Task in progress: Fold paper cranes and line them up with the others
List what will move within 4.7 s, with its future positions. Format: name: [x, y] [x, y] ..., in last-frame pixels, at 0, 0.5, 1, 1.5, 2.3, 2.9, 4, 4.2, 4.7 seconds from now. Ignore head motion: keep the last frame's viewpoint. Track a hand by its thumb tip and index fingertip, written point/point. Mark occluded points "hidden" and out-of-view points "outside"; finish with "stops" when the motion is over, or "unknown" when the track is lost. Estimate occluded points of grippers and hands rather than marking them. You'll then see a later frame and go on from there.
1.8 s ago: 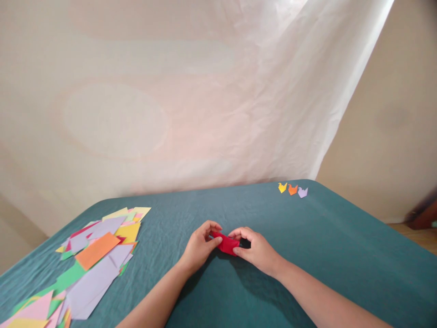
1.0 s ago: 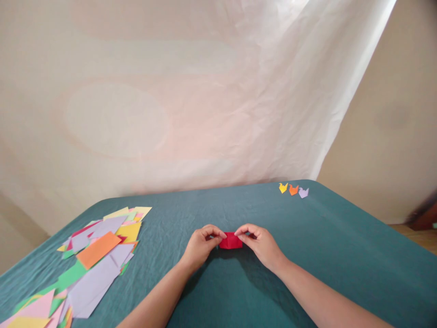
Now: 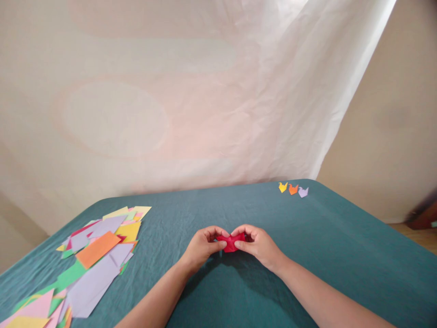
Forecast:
red origami paper: [231, 243] [230, 243] [230, 243] [231, 245] [229, 244] [232, 245] [237, 249] stops
left hand: [229, 245]/[228, 238] [227, 244]/[228, 238] [226, 243]/[228, 238] [224, 243]/[229, 239] [233, 247]/[234, 241] [229, 244]/[234, 245] [230, 245]/[236, 247] [230, 245]/[236, 248] [230, 247]/[234, 244]

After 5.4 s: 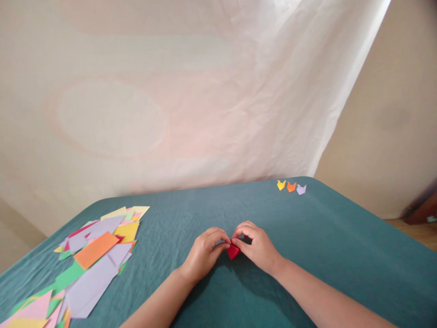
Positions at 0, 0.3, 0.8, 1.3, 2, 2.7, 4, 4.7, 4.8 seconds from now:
red origami paper: [233, 250] [232, 247] [234, 240] [232, 241] [231, 245] [236, 245] [232, 245] [227, 233] [228, 233]
left hand: [227, 244]/[232, 246] [227, 245]/[230, 236] [228, 239]/[227, 235] [226, 238]/[230, 245] [227, 240]/[230, 248] [230, 239]/[233, 235] [227, 238]/[231, 241] [223, 229]/[223, 236] [226, 232]/[225, 236]
right hand: [234, 239]/[234, 241] [235, 238]/[233, 240] [240, 232]/[238, 235] [236, 237]/[231, 237] [236, 239]/[230, 241] [235, 237]/[233, 239] stops

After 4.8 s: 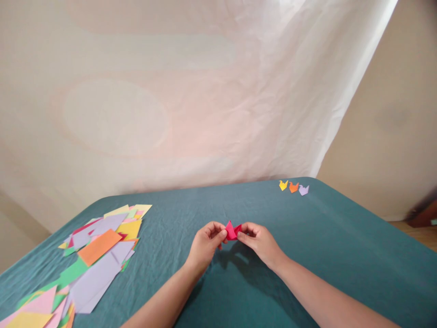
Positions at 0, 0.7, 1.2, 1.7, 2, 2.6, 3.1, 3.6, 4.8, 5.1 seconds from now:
red origami paper: [231, 232] [232, 239] [231, 243] [232, 243] [230, 240] [233, 245] [230, 243] [232, 245] stops
left hand: [229, 231]/[228, 234] [229, 237]/[231, 237] [229, 236]/[231, 242] [229, 237]/[230, 240] [224, 235]/[222, 237] [228, 240]/[227, 242] [231, 240]/[229, 240] [227, 239]/[228, 236] [226, 246]/[230, 239] [226, 247]/[230, 242]
right hand: [237, 234]/[237, 237] [236, 237]/[237, 241] [234, 242]/[235, 247] [236, 238]/[236, 241] [239, 237]/[236, 227] [240, 239]/[238, 239] [237, 246]/[231, 231] [237, 243]/[235, 238] [233, 247]/[231, 242] [232, 248]/[233, 246]

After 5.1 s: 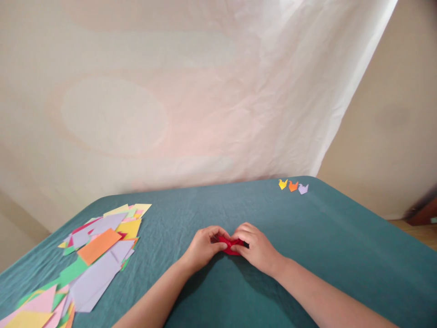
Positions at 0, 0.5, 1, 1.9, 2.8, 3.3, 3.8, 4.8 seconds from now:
left hand: [225, 246]/[229, 241] [225, 247]/[230, 243] [225, 248]/[228, 246] [221, 243]/[225, 245] [229, 240]/[234, 233] [230, 237]/[233, 234] [228, 237]/[233, 236] [226, 241]/[231, 243]
right hand: [231, 247]/[232, 245] [230, 251]/[233, 250] [231, 250]/[233, 253] [231, 252]/[230, 253] [236, 240]/[230, 239] [239, 234]/[236, 235] [237, 237]/[235, 238] [236, 237]/[234, 240]

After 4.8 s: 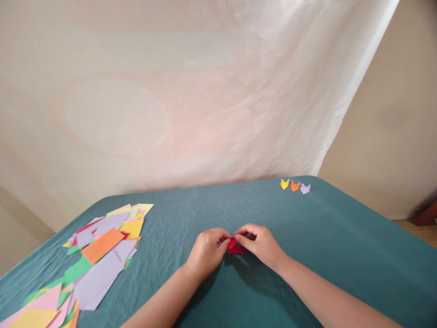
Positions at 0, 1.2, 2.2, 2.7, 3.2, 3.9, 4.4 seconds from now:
red origami paper: [234, 246] [232, 246] [231, 244] [228, 230] [231, 235] stops
left hand: [228, 240]/[233, 243] [228, 240]/[231, 245] [226, 238]/[225, 244] [221, 225]/[221, 233] [232, 239]/[229, 225] [224, 234]/[225, 234] [225, 232]/[224, 228]
right hand: [238, 236]/[235, 239] [238, 239]/[237, 242] [237, 238]/[236, 241] [237, 238]/[235, 223] [239, 236]/[234, 226] [240, 238]/[238, 238] [241, 231]/[240, 229]

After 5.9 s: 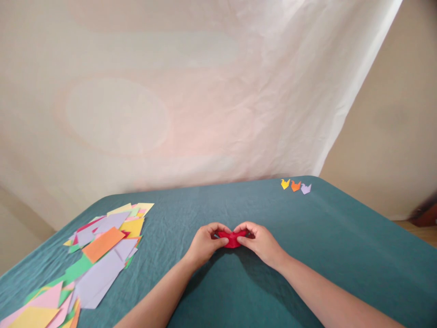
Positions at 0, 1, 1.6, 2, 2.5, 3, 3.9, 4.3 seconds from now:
left hand: [228, 241]/[230, 234] [228, 241]/[231, 243] [228, 233]/[230, 231] [232, 236]/[234, 231] [229, 233]/[231, 231] [231, 232]/[232, 233] [233, 234]/[235, 241] [235, 235]/[235, 241]
right hand: [238, 239]/[235, 233] [237, 240]/[232, 242] [241, 234]/[238, 236] [238, 237]/[231, 233] [239, 234]/[237, 227] [240, 233]/[236, 226] [240, 234]/[239, 240] [239, 236]/[238, 240]

